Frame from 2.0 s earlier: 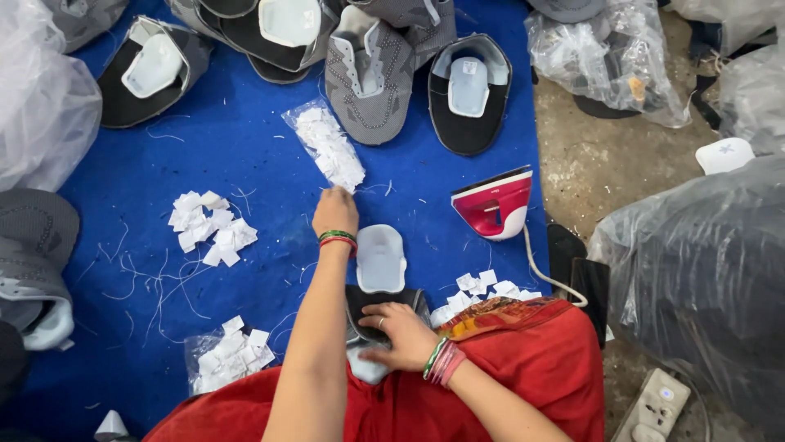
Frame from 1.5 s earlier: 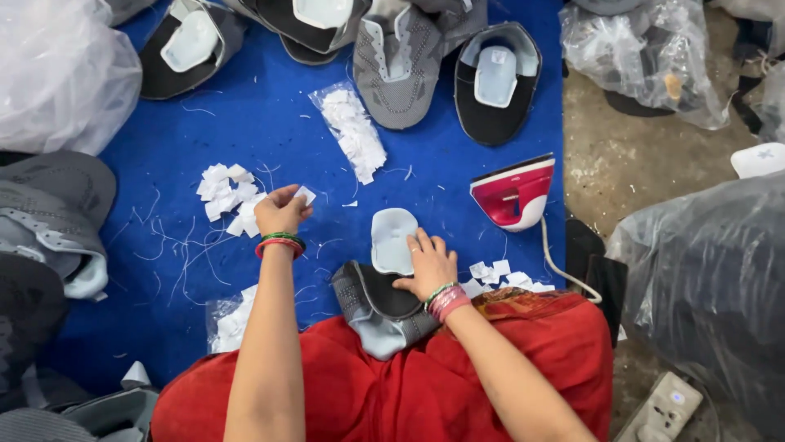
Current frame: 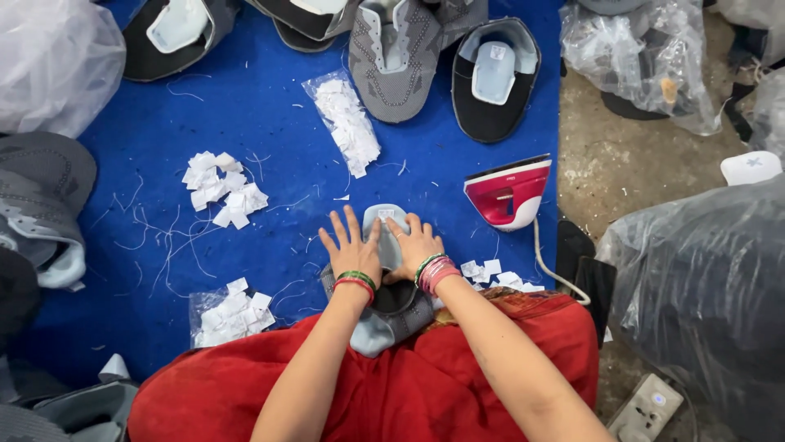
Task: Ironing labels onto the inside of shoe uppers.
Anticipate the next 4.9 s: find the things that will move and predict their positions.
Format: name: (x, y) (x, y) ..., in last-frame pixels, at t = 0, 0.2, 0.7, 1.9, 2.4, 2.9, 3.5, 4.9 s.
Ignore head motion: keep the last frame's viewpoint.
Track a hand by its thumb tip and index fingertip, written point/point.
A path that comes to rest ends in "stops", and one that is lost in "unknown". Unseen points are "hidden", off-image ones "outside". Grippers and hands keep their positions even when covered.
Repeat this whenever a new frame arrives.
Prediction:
pink and white iron: (510, 194) (510, 194) (510, 194) (444, 197) (434, 208) (439, 212) (425, 205) (500, 183)
left hand: (372, 249)/(377, 217) (373, 247)/(379, 216) (372, 245)/(377, 214) (385, 249)/(383, 235) (432, 288)/(402, 241) (437, 299)/(401, 238) (435, 294)/(401, 234) (404, 35)/outside
right hand: (390, 282)/(388, 217) (389, 281)/(388, 218) (458, 235)/(477, 227) (403, 209)/(426, 189) (404, 223)/(420, 201) (413, 222)/(427, 196) (400, 207)/(419, 189) (490, 203)/(504, 197)

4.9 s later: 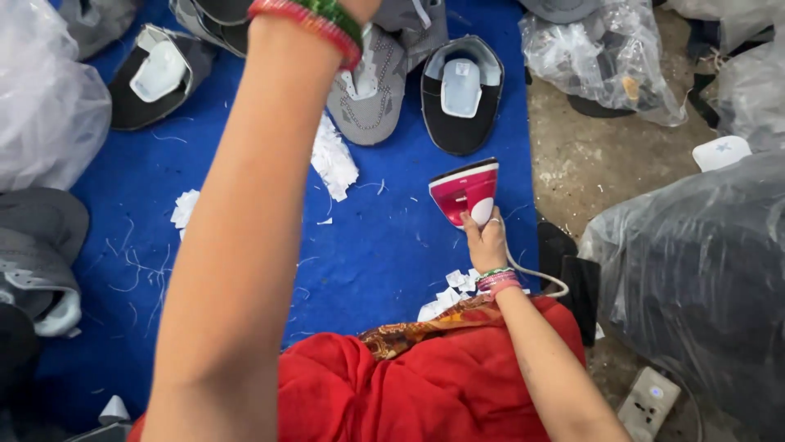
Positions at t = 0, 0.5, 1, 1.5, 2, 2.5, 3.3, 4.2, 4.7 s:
grey shoe upper with pale tongue: hidden hidden (54, 386) (356, 210) (363, 224) (389, 282) (341, 275) (349, 300) (344, 299)
right hand: (463, 213)/(478, 206) (455, 222)/(476, 205) (384, 315)/(386, 302) (399, 213)/(377, 204) (404, 205)/(377, 208) (406, 243)/(411, 221) (346, 302)/(316, 275) (353, 304)/(346, 296) (352, 307)/(350, 285)

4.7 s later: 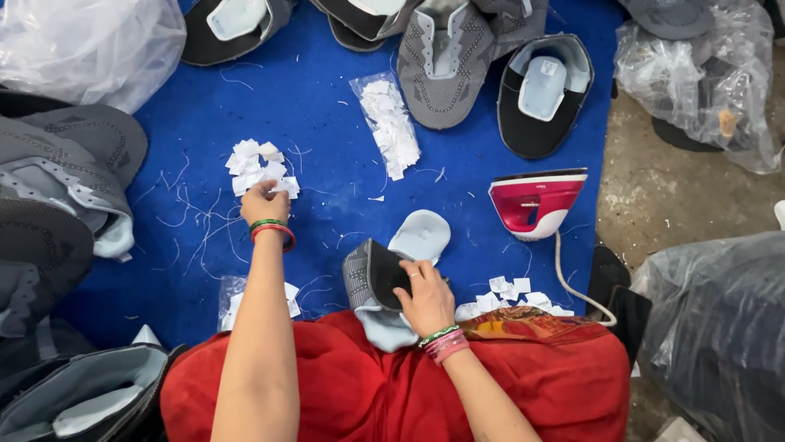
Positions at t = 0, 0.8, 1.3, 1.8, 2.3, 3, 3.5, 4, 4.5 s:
pink and white iron: (537, 204) (537, 204) (537, 204) (537, 204) (493, 193) (474, 216) (470, 235) (462, 231) (472, 229)
grey shoe upper with pale tongue: (392, 280) (397, 280) (398, 280) (402, 285) (407, 290) stops
small white label: (275, 188) (420, 221) (416, 222) (423, 227) (429, 231) (429, 231) hidden hidden hidden
left hand: (284, 193)/(276, 182) (421, 222)/(425, 219) (398, 230)/(414, 216) (393, 249)/(417, 229) (399, 250)/(422, 230) (437, 316)/(433, 266) (433, 318)/(431, 268) (436, 322)/(434, 270) (438, 324)/(436, 272)
right hand: (398, 289)/(401, 267) (386, 294)/(428, 247) (388, 296)/(431, 231) (454, 258)/(478, 245) (495, 198)/(507, 196) (435, 226)/(461, 214) (434, 243)/(452, 227) (430, 229)/(456, 221) (439, 236)/(460, 219)

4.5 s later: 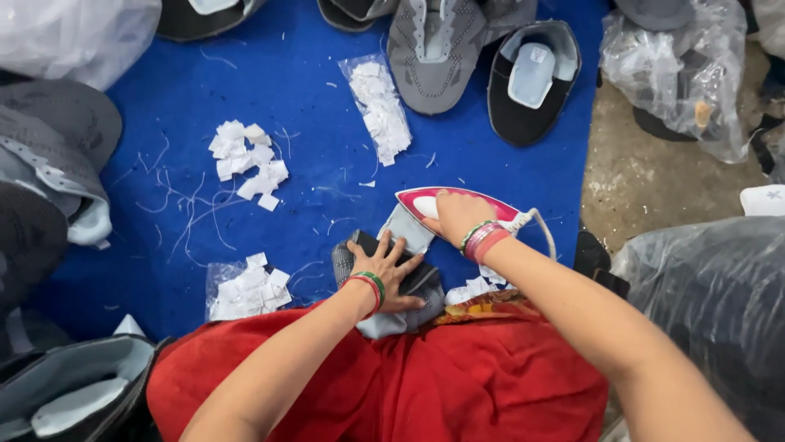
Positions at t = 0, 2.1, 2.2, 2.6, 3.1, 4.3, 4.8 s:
pink and white iron: (459, 212) (519, 176) stops
grey shoe upper with pale tongue: hidden hidden hidden (382, 195) (406, 210) (403, 253) (399, 252)
small white label: hidden hidden hidden hidden hidden (369, 159) (408, 189)
right hand: (424, 220)/(444, 204) (500, 236)/(516, 228) (492, 248)/(506, 239) (464, 201)/(407, 189) (470, 197)/(439, 187) (383, 273)/(377, 250) (408, 245)/(417, 205)

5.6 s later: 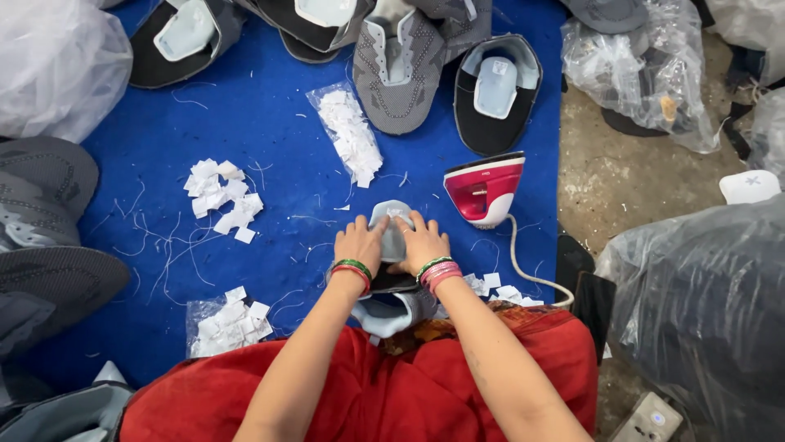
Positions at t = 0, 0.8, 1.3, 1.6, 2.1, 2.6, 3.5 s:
pink and white iron: (485, 190) (485, 190) (439, 207) (443, 210) (428, 215) (432, 205) (440, 226)
left hand: (373, 241)/(387, 218) (376, 241)/(389, 215) (376, 242)/(392, 215) (393, 251)/(392, 231) (402, 271)/(398, 242) stops
right hand: (394, 274)/(398, 219) (467, 238)/(494, 232) (420, 212)/(442, 189) (407, 226)/(424, 204) (398, 226)/(415, 203) (402, 216)/(418, 195) (414, 222)/(435, 203)

